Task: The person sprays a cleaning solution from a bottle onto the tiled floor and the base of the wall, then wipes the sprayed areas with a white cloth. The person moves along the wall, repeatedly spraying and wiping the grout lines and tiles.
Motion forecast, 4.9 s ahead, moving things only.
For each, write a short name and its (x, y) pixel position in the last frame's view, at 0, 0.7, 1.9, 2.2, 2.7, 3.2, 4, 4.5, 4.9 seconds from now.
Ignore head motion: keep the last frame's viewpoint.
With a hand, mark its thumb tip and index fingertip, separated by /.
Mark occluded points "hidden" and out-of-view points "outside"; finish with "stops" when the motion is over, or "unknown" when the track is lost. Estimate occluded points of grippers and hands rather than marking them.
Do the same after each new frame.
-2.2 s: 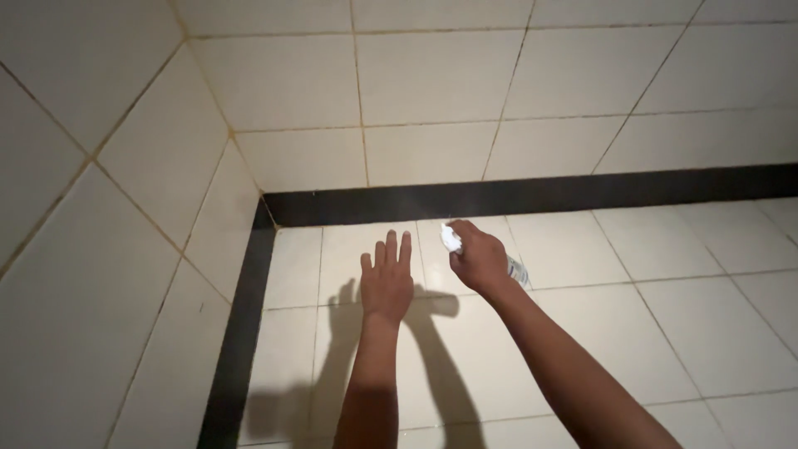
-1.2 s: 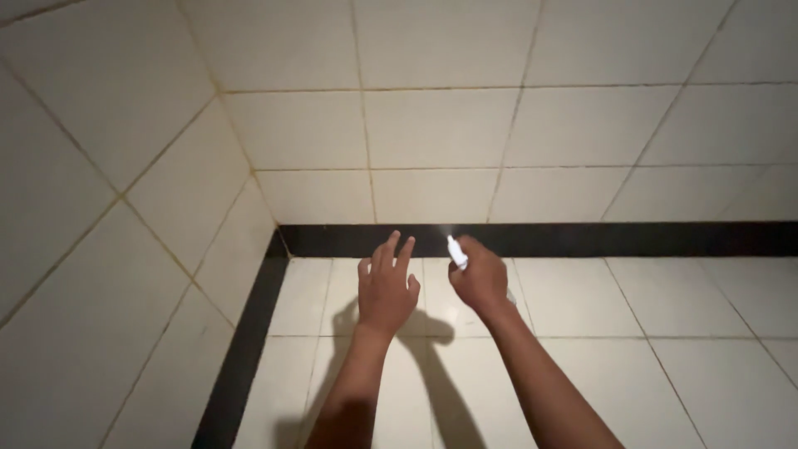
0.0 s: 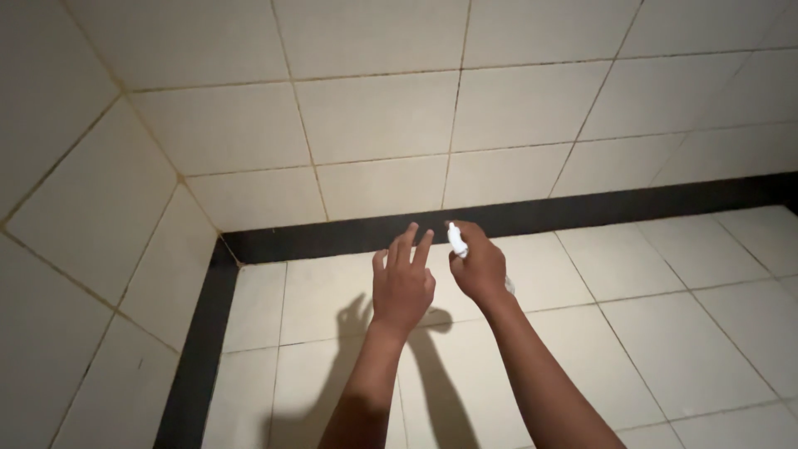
clear spray bottle with white nozzle: (479, 262) (474, 223) (486, 38) outside outside outside outside outside outside
left hand: (424, 272)/(427, 232) (409, 223)/(415, 184) (379, 62)/outside outside outside outside outside outside outside
right hand: (456, 255)/(455, 232) (448, 214)/(443, 195) (443, 37)/(426, 7) outside outside outside outside outside outside

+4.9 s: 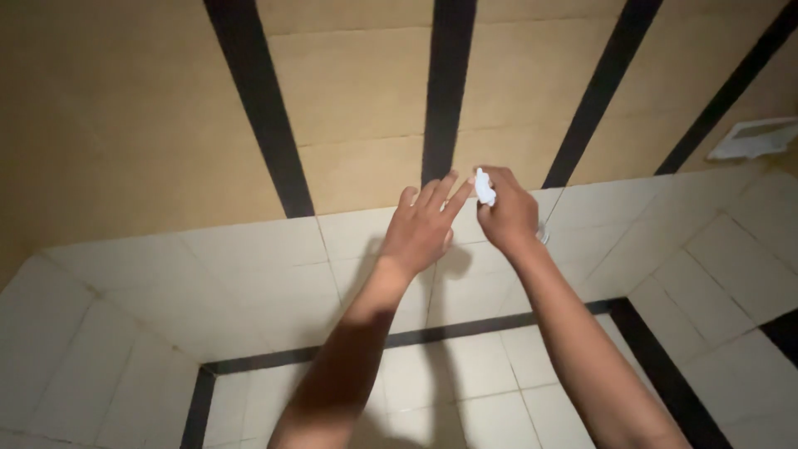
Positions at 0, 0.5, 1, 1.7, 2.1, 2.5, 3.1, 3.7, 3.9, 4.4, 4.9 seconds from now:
clear spray bottle with white nozzle: (512, 213) (520, 263) (511, 264) (565, 287) (566, 297) (544, 318) (518, 328) (547, 360) (575, 380) (573, 410) (547, 428)
left hand: (444, 226)/(470, 177) (475, 267)/(494, 223) (460, 266)/(476, 228) (484, 294)/(511, 252) (492, 304)/(519, 262) (478, 329)/(502, 292) (457, 344)/(468, 301) (467, 353)/(493, 316) (485, 358)/(513, 324) (501, 392)/(525, 355) (483, 413)/(495, 369)
right hand: (482, 198)/(480, 174) (491, 249)/(489, 230) (485, 255)/(479, 239) (533, 272)/(530, 250) (535, 285)/(529, 265) (516, 308)/(510, 288) (487, 320)/(478, 298) (516, 340)/(517, 320) (547, 353)/(552, 333) (542, 388)/(541, 365) (516, 417)/(508, 389)

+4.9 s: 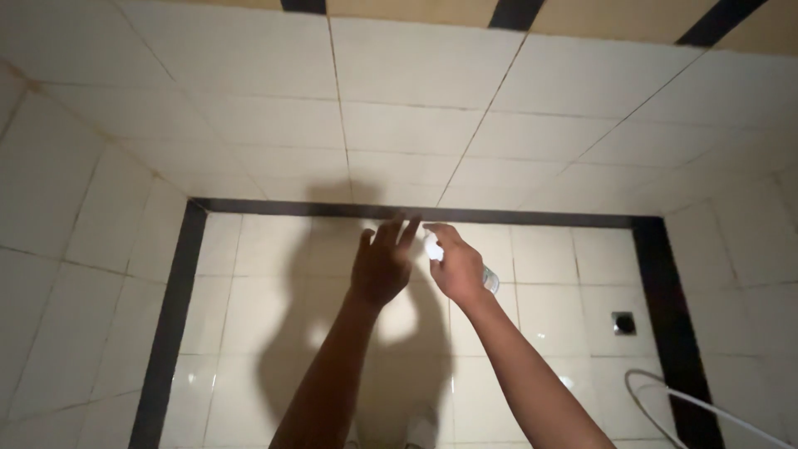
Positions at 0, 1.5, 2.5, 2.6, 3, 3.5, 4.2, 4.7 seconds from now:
clear spray bottle with white nozzle: (463, 264) (434, 286) (405, 282) (403, 285) (358, 296) (368, 293) (390, 294) (389, 295)
left hand: (401, 256)/(414, 214) (400, 284)/(404, 265) (428, 287)/(433, 267) (423, 287)/(431, 267) (380, 289)/(380, 271) (395, 286)/(393, 279) (420, 295)/(416, 284) (417, 290)/(413, 282)
right hand: (434, 258)/(429, 232) (423, 275)/(424, 263) (424, 273)/(418, 271) (423, 276)/(416, 273) (416, 294)/(416, 298) (435, 316)/(439, 314) (437, 322)/(443, 318) (437, 323)/(443, 318)

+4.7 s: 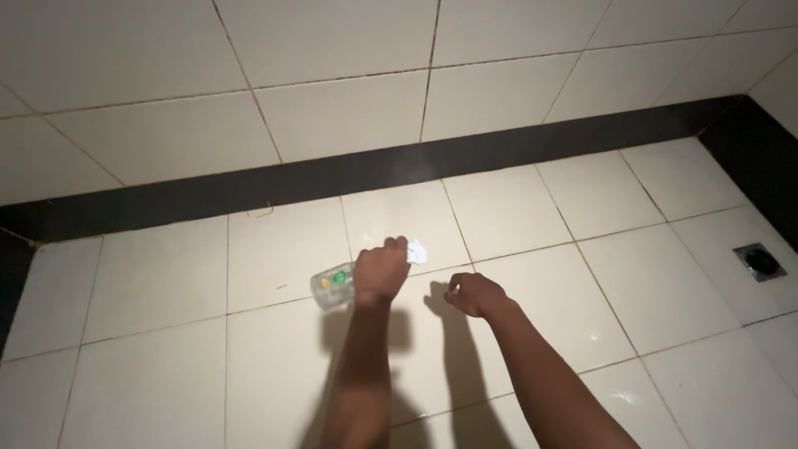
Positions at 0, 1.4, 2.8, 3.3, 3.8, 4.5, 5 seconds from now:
clear spray bottle with white nozzle: (364, 274) (362, 260) (477, 218) (510, 215) (477, 230) (485, 224) (477, 237)
left hand: (403, 256)/(394, 247) (378, 223)/(356, 212) (435, 211)/(420, 192) (420, 219)/(404, 194) (405, 247)/(396, 231) (389, 242)/(385, 224) (389, 238)/(386, 220)
right hand: (446, 297)/(453, 290) (359, 266)/(370, 240) (447, 226)/(442, 187) (482, 213)/(472, 197) (445, 223)/(439, 198) (453, 221)/(450, 205) (447, 233)/(441, 219)

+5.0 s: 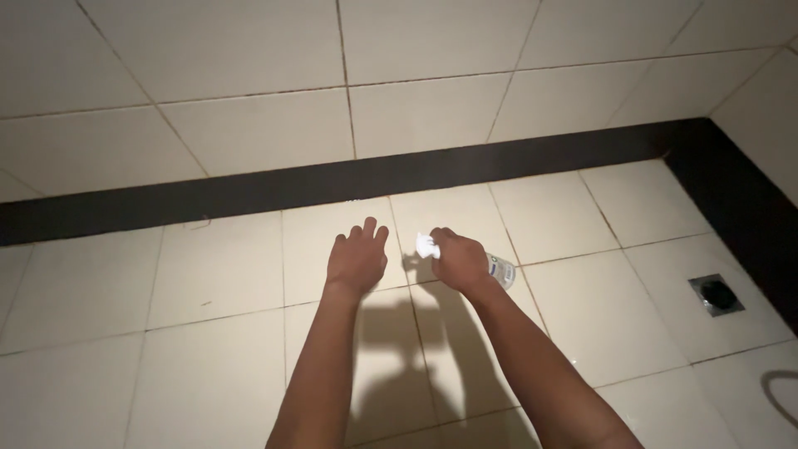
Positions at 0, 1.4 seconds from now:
clear spray bottle with white nozzle: (469, 261) (371, 237)
left hand: (379, 258)/(378, 239) (407, 223)/(395, 188)
right hand: (439, 255)/(433, 240) (414, 223)/(415, 200)

